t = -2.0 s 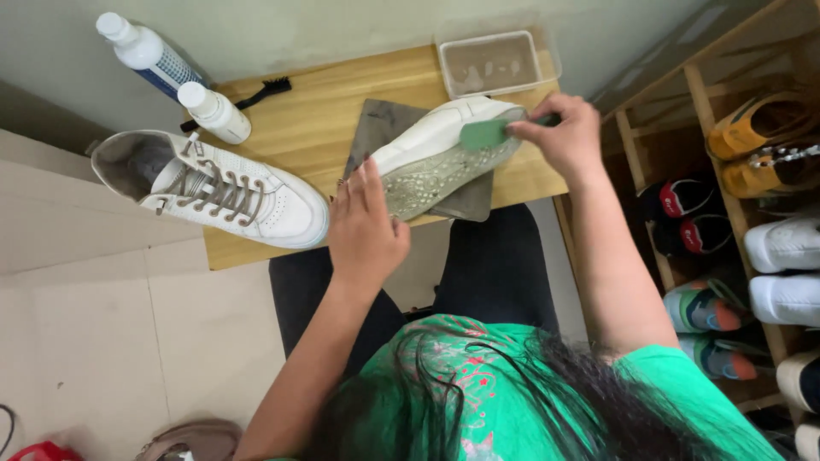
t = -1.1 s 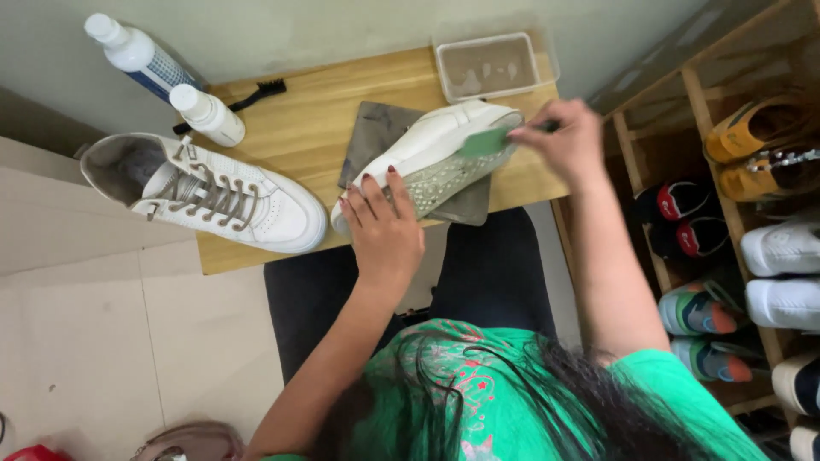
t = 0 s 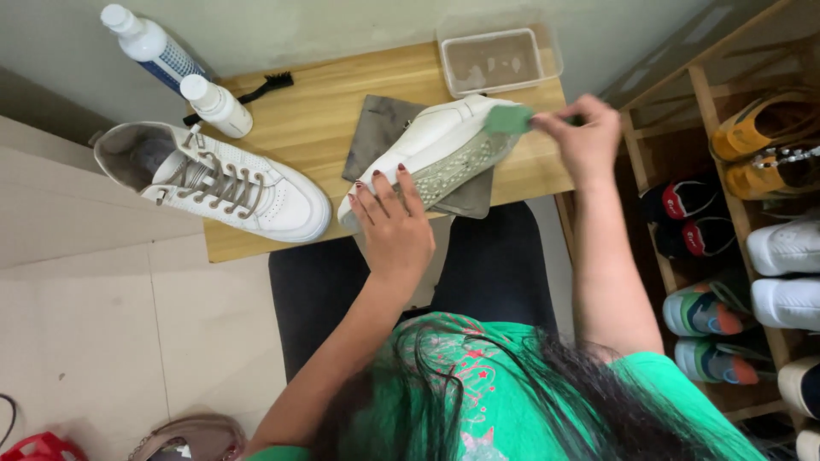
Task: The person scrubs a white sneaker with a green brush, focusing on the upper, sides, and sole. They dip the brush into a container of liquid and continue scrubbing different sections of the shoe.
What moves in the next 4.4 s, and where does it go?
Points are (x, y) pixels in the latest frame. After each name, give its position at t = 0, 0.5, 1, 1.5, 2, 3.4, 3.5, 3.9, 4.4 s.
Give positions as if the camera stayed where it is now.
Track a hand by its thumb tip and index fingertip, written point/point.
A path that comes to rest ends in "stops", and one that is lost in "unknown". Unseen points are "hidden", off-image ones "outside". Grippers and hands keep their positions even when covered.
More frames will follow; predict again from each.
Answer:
green scrub brush: (524, 119) (504, 138) (496, 132) (520, 121) (477, 146) (515, 117) (495, 137) (551, 104) (509, 147)
left hand: (409, 204)/(399, 167) (410, 207)/(401, 168) (410, 212)/(402, 168) (412, 215)/(405, 170) (408, 222)/(400, 170) (410, 218)/(407, 173) (410, 217)/(407, 174) (408, 216)/(405, 173) (405, 211)/(401, 164)
right hand: (529, 122)/(553, 118) (517, 135)/(534, 132) (508, 129)/(530, 125) (532, 121)/(556, 114) (486, 143)/(508, 139) (525, 121)/(543, 115) (509, 136)/(523, 131) (560, 108)/(575, 110) (523, 146)/(536, 140)

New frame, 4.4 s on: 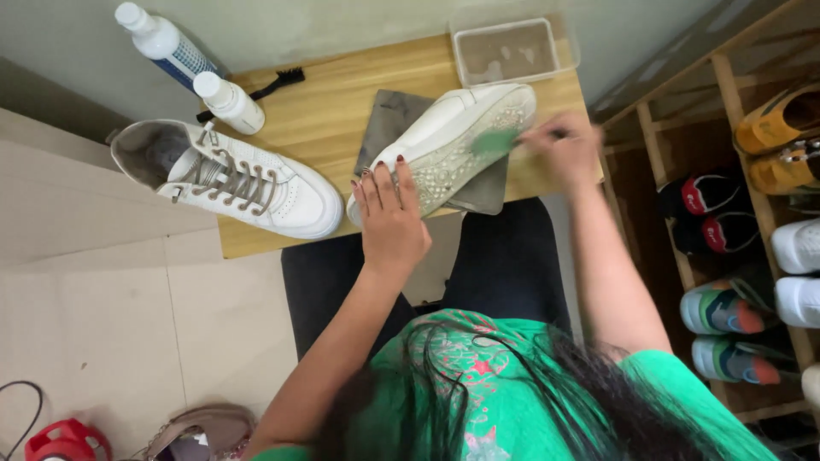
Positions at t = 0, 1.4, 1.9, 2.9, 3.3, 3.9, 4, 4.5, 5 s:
green scrub brush: (510, 140) (492, 160) (513, 161) (531, 129) (499, 153) (507, 152) (551, 125) (516, 154) (502, 162)
right hand: (524, 138)/(538, 132) (508, 157)/(518, 160) (522, 159)/(544, 158) (542, 129)/(553, 134) (507, 151)/(521, 145) (514, 146)/(528, 141) (559, 126)/(575, 121) (531, 148)/(545, 141) (510, 156)/(525, 153)

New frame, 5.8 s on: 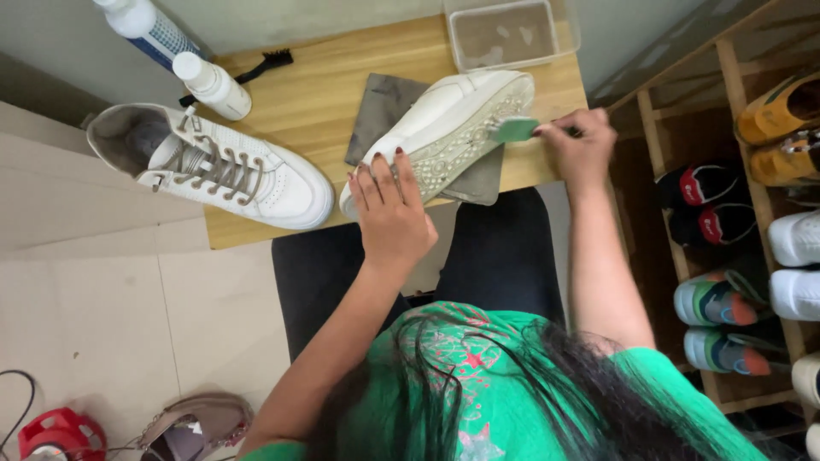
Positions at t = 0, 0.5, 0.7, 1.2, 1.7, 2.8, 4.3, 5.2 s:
green scrub brush: (529, 129) (493, 145) (515, 128) (465, 126) (488, 114) (452, 142) (489, 110) (355, 165)
white sneaker with textured gray sole: (441, 137) (447, 140) (453, 131) (447, 130) (437, 139) (433, 147) (437, 130) (437, 118)
left hand: (406, 205)/(398, 149) (410, 213)/(405, 151) (396, 198)/(383, 138) (373, 199)/(362, 151) (375, 191)/(339, 125) (383, 185)/(344, 119) (353, 141)/(342, 75) (359, 189)/(382, 194)
right hand: (539, 128)/(552, 124) (503, 142)/(518, 138) (528, 126)/(541, 128) (481, 135)/(493, 119) (512, 118)/(518, 110) (467, 148)/(473, 138) (517, 139)/(513, 116) (475, 84)/(466, 82)

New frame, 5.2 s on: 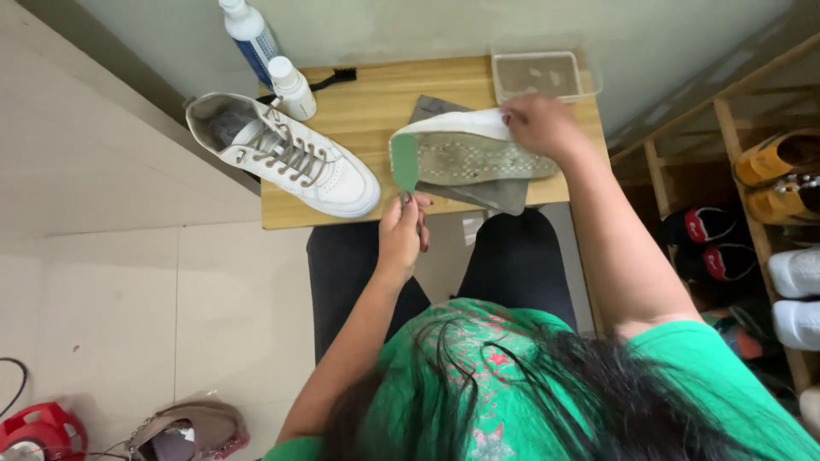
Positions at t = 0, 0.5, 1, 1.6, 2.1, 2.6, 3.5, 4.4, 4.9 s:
green scrub brush: (406, 175) (470, 168) (437, 156) (410, 149) (401, 153) (429, 160) (430, 155) (412, 140) (454, 156)
white sneaker with textured gray sole: (477, 147) (482, 157) (477, 161) (479, 163) (479, 162) (477, 162) (473, 164) stops
left hand: (408, 197)/(426, 204) (461, 188)/(465, 197) (436, 180)/(429, 175) (414, 175)/(408, 169) (412, 177)/(415, 170) (433, 182)/(436, 187) (430, 177)/(433, 183) (412, 163)/(424, 162) (446, 179)/(445, 187)
right hand: (515, 121)/(506, 120) (519, 144)/(514, 133) (517, 149)/(511, 141) (518, 148)/(513, 139) (518, 149)/(511, 142) (519, 145)/(510, 140) (517, 149)/(508, 141) (516, 149)/(506, 144) (512, 148)/(506, 149)

